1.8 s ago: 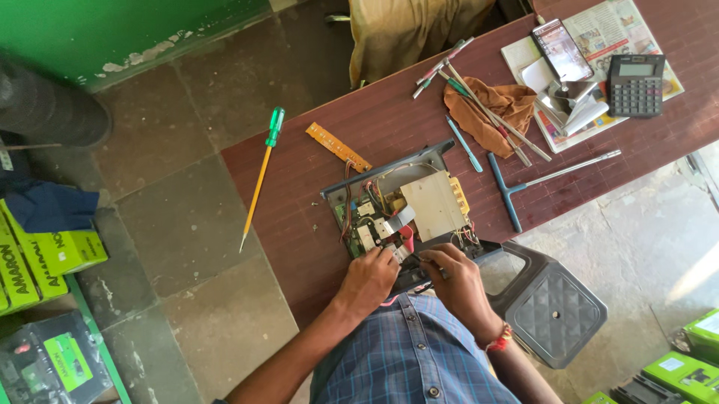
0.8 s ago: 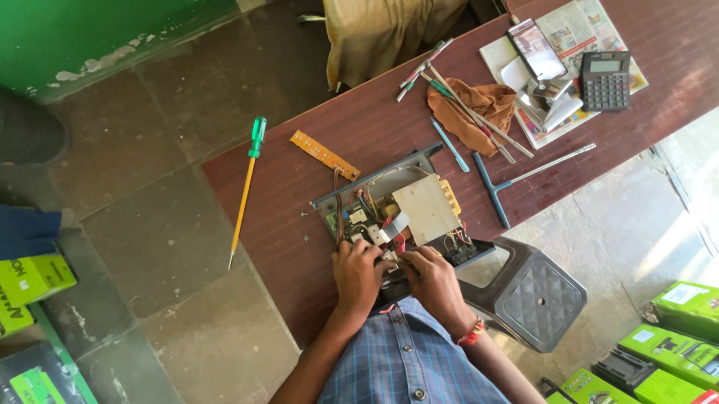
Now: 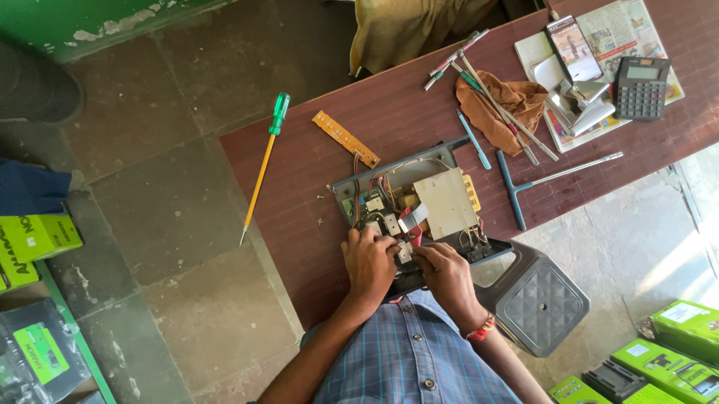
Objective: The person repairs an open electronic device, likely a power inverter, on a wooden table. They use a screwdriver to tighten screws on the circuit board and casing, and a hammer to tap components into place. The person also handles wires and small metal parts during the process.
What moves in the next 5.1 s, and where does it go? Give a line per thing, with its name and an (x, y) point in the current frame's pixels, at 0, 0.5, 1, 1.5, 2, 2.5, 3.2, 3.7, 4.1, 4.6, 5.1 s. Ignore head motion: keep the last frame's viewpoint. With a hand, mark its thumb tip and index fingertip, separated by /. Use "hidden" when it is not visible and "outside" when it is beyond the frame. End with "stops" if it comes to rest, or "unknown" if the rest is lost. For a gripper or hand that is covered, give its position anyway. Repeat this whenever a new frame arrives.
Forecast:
left hand: (397, 246)/(395, 241) (397, 246)/(396, 241) (401, 252)/(398, 246) (405, 255)/(400, 241) (397, 251)/(398, 240) (399, 252)/(397, 243) (406, 257)/(398, 239) (405, 257)/(399, 247) (405, 256)/(401, 242) (394, 246)/(402, 241) (389, 250)/(399, 239)
right hand: (417, 257)/(416, 248) (417, 255)/(413, 247) (416, 246)/(414, 238) (411, 246)/(408, 237) (412, 253)/(404, 245) (414, 251)/(409, 245) (411, 248)/(407, 239) (410, 249)/(406, 240) (412, 253)/(400, 244) stops

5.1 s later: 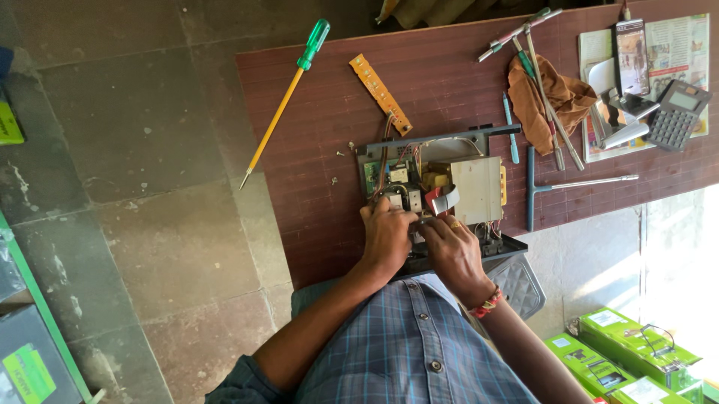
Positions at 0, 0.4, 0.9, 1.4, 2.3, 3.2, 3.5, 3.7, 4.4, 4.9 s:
small metal screw: (334, 180) (334, 180) (334, 180) (334, 180) (334, 180) (334, 180) (334, 180) (334, 180) (336, 181) (380, 221)
thick red cable with metal lug: hidden hidden hidden hidden hidden (437, 206) (437, 205) (437, 205) (438, 203) (448, 223)
left hand: (404, 229)/(418, 220) (408, 228)/(417, 221) (410, 233)/(416, 219) (410, 223)/(417, 218) (412, 229)/(419, 217) (406, 226)/(418, 216) (380, 215)/(386, 206) (355, 210)/(356, 200) (330, 184)/(337, 173) (410, 247)/(412, 234)
right hand: (430, 240)/(420, 226) (427, 236)/(418, 226) (423, 233)/(417, 225) (431, 234)/(420, 222) (427, 235)/(424, 226) (429, 233)/(432, 222) (430, 232)/(433, 222) (430, 233)/(432, 228) (430, 233)/(433, 229) (434, 252)/(435, 242)

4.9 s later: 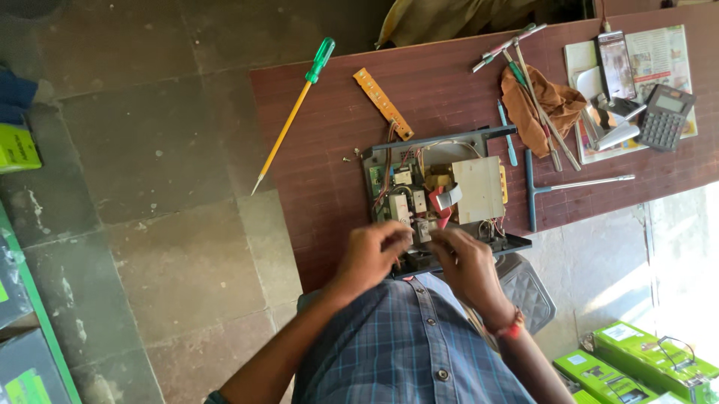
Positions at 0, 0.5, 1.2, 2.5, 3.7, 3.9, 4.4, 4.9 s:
small metal screw: (377, 220) (429, 262) hidden hidden hidden hidden hidden hidden
thick red cable with metal lug: (442, 218) (442, 218) (442, 210) (439, 199) stops
left hand: (406, 242)/(408, 229) (426, 265)/(427, 250) (443, 220)/(431, 204) (443, 215)/(433, 153) stops
right hand: (430, 245)/(431, 235) (435, 271)/(435, 263) (442, 237)/(442, 231) (424, 226)/(425, 226) (420, 221)/(428, 229) (419, 225)/(430, 229) (420, 225)/(424, 225) (418, 223)/(424, 226)

